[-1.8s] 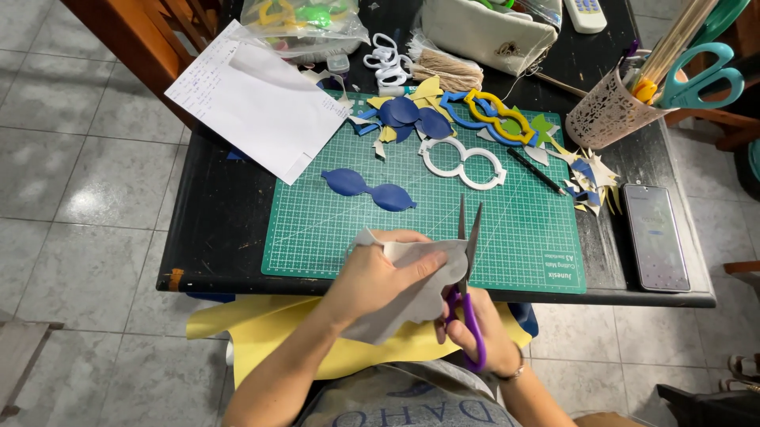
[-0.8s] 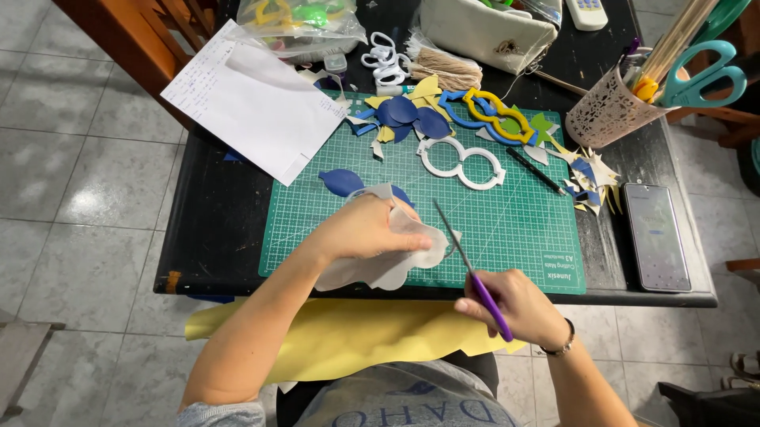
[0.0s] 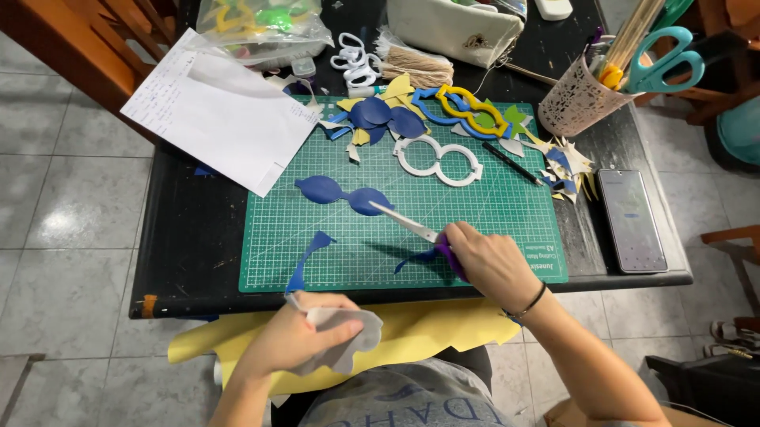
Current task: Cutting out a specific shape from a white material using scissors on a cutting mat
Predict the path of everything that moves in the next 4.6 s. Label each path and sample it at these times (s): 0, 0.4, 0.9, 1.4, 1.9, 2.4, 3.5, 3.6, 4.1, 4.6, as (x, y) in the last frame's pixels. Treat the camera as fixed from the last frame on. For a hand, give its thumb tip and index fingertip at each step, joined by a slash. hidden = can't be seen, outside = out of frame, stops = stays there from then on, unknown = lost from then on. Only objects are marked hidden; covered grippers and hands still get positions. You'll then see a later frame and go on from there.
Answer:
purple-handled scissors: (432, 237) (585, 136) (420, 292) (534, 237) (507, 233) (506, 230) (447, 291) stops
white sheet with blue reverse: (342, 338) (350, 366) (371, 336) (455, 205) (442, 220) (441, 222) (437, 205) (438, 205) (437, 206) (448, 211)
thin blue scrap strip: (417, 257) (558, 184) hidden hidden hidden hidden hidden hidden hidden hidden
left hand: (362, 324)/(362, 328) (363, 351)/(366, 354) (410, 344)/(418, 312) (431, 316)/(444, 249) (437, 256)/(422, 217) (426, 256)/(418, 214) (434, 250)/(428, 233) (435, 250)/(429, 233) (435, 251)/(430, 233) (433, 244)/(436, 218)
right hand: (442, 247)/(452, 243) (581, 158)/(594, 157) (410, 324)/(421, 314) (479, 251)/(511, 262) (449, 240)/(479, 256) (459, 240)/(479, 254) (433, 332)/(440, 319) stops

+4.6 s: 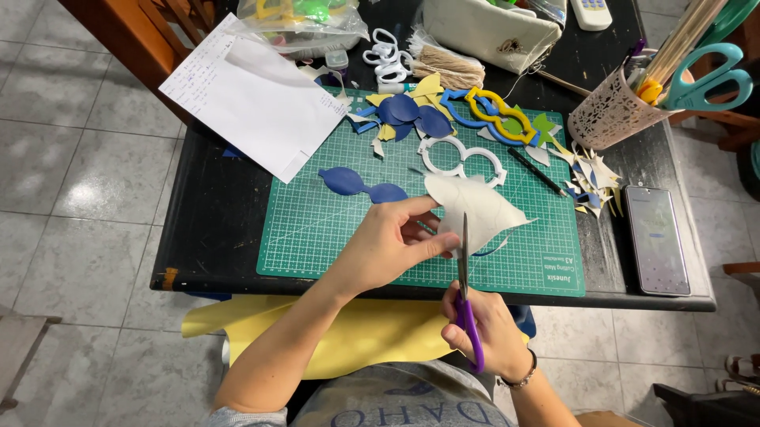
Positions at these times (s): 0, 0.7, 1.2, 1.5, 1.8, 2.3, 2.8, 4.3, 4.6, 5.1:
purple-handled scissors: (463, 294) (462, 287) (462, 287) (462, 287) (463, 285) (466, 286) (468, 293) (482, 299) stops
white sheet with blue reverse: (473, 210) (449, 196) (444, 197) (443, 198) (455, 203) (452, 199) (457, 202) (476, 220) (477, 225) (476, 230)
left hand: (455, 242)/(460, 216) (458, 252)/(444, 224) (456, 251)/(444, 222) (453, 252)/(441, 224) (456, 250)/(443, 214) (451, 250)/(441, 210) (455, 258)/(446, 218) (459, 273)/(461, 235) stops
right hand: (445, 328)/(456, 323) (448, 326)/(439, 316) (452, 327)/(440, 314) (447, 325)/(444, 321) (447, 324)/(440, 316) (454, 325)/(452, 324) (461, 336)/(450, 324) (483, 347)/(487, 337) stops

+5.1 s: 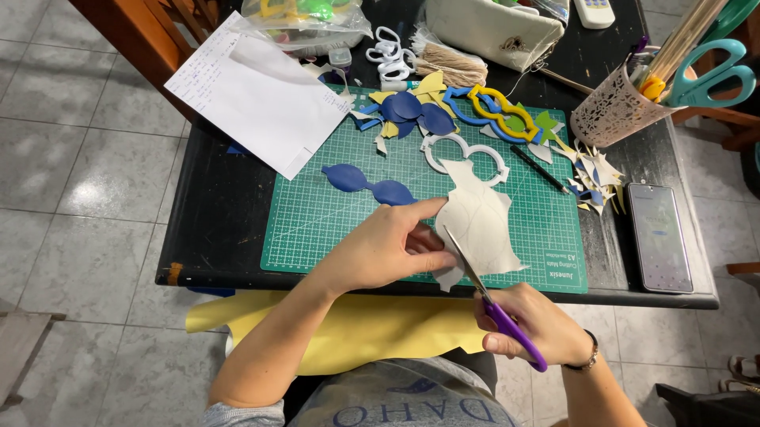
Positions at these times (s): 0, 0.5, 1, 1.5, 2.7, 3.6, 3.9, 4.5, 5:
purple-handled scissors: (486, 297) (484, 292) (487, 294) (488, 294) (459, 299) (458, 301) (458, 301) (466, 299) (466, 297)
left hand: (457, 265)/(465, 232) (461, 273)/(465, 239) (456, 281)/(474, 206) (456, 283)/(472, 208) (453, 255)/(453, 249) (451, 261)/(457, 255) (452, 261)/(456, 255) (458, 233)/(446, 242) (459, 237)/(450, 245)
right hand: (482, 344)/(492, 332) (491, 340)/(496, 323) (494, 344)/(505, 327) (491, 345)/(508, 327) (442, 329)/(443, 331) (438, 328)/(443, 332) (437, 326)/(444, 332) (455, 332)/(447, 330) (452, 329)/(447, 323)

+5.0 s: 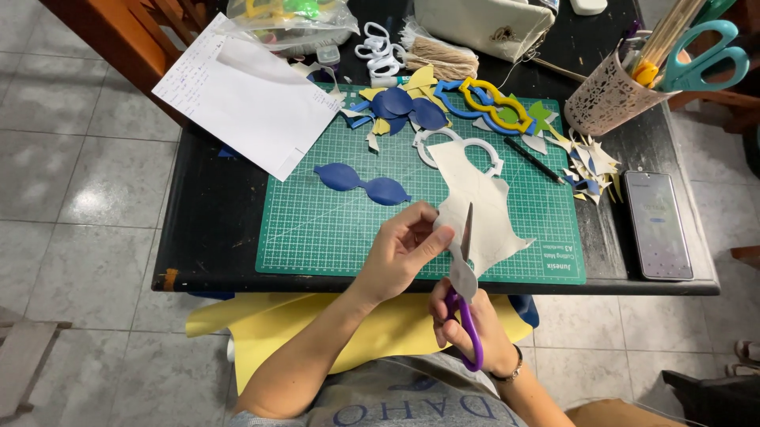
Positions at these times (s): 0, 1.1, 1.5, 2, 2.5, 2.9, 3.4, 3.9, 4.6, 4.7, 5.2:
purple-handled scissors: (460, 293) (461, 291) (465, 290) (469, 287) (473, 291) (443, 293) (450, 280) (452, 283) (454, 285) stops
white sheet with blue reverse: (477, 213) (468, 203) (469, 202) (477, 207) (474, 210) (437, 222) (469, 226) (465, 227) (473, 228) (478, 234) (478, 238)
left hand: (450, 233)/(442, 241) (446, 240)/(442, 246) (450, 244)/(451, 246) (452, 247)/(444, 255) (446, 246)/(440, 254) (418, 219)/(399, 232) (436, 239)/(419, 249) (433, 241)/(413, 251) (436, 237)/(432, 252) (440, 243)/(433, 257) (436, 245)/(428, 260)
right hand: (446, 325)/(443, 319) (449, 325)/(443, 326) (455, 324)/(447, 319) (462, 325)/(450, 316) (461, 326)/(458, 327) (452, 335)/(433, 336) (452, 322)/(433, 317) (451, 324)/(440, 322) (443, 325)/(443, 325) (449, 330)/(441, 320) (451, 334)/(450, 330)

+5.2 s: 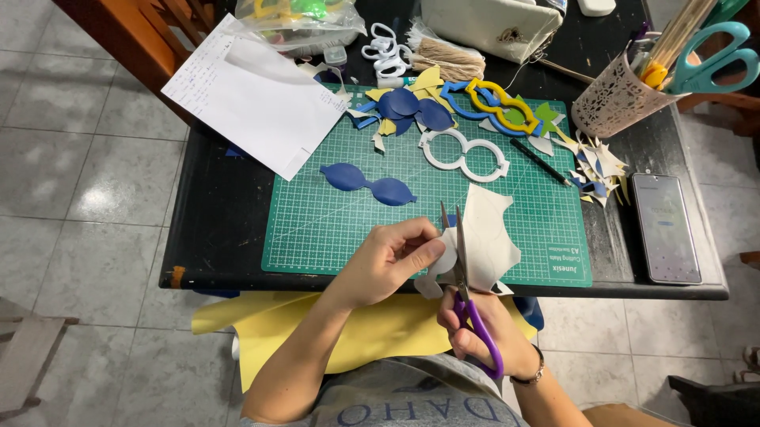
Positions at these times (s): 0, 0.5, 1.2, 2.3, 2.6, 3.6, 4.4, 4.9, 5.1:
purple-handled scissors: (463, 292) (466, 294) (473, 296) (454, 290) (453, 288) (463, 280) (473, 261) (516, 270) (519, 272)
white sheet with blue reverse: (484, 240) (492, 243) (487, 243) (475, 238) (476, 240) (478, 246) (444, 238) stops
small blue bow cutout with white back: hidden hidden hidden (445, 285) (443, 284) (402, 263) (401, 224) (393, 178) (390, 161)
left hand: (442, 247)/(434, 261) (446, 257)/(438, 273) (447, 259)/(436, 275) (447, 251)/(442, 265) (445, 249)/(441, 264) (432, 247)/(422, 252) (414, 212)/(413, 216) (394, 132)/(396, 120) (430, 170)/(421, 146)
right hand: (456, 335)/(455, 332) (463, 343)/(465, 331) (467, 344)/(480, 335) (436, 327)/(428, 325) (435, 319)/(429, 325) (463, 321)/(469, 317) (456, 289)/(473, 302) (487, 288)/(497, 304) (492, 290)/(500, 305)

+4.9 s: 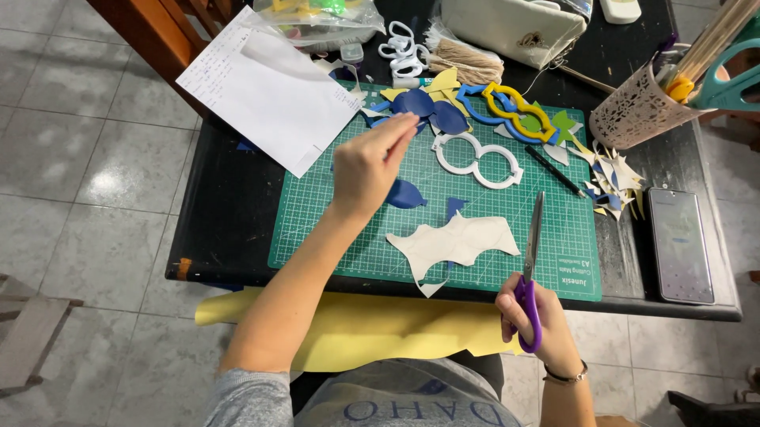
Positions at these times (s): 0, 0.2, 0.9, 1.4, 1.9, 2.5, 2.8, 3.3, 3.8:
purple-handled scissors: (527, 279) (531, 281) (564, 273) (562, 249) (562, 255) (477, 296) stops
white sheet with blue reverse: (452, 242) (452, 242) (472, 245) (482, 244) (476, 216) (456, 193) stops
small blue bow cutout with white back: (417, 182) (415, 164) stops
left hand: (412, 133)/(415, 121) (445, 172)/(438, 148) (464, 236)/(452, 231) (487, 289)/(463, 292) (489, 269)/(463, 250) (469, 241)/(450, 208) (472, 250)/(451, 207) stops
right hand: (497, 295)/(506, 312) (502, 297)/(509, 313) (518, 287)/(534, 293) (510, 264)/(532, 269) (506, 263)/(530, 271) (462, 336)/(456, 318) (461, 330)/(461, 314) (460, 329)/(466, 318) (461, 329)/(468, 320)

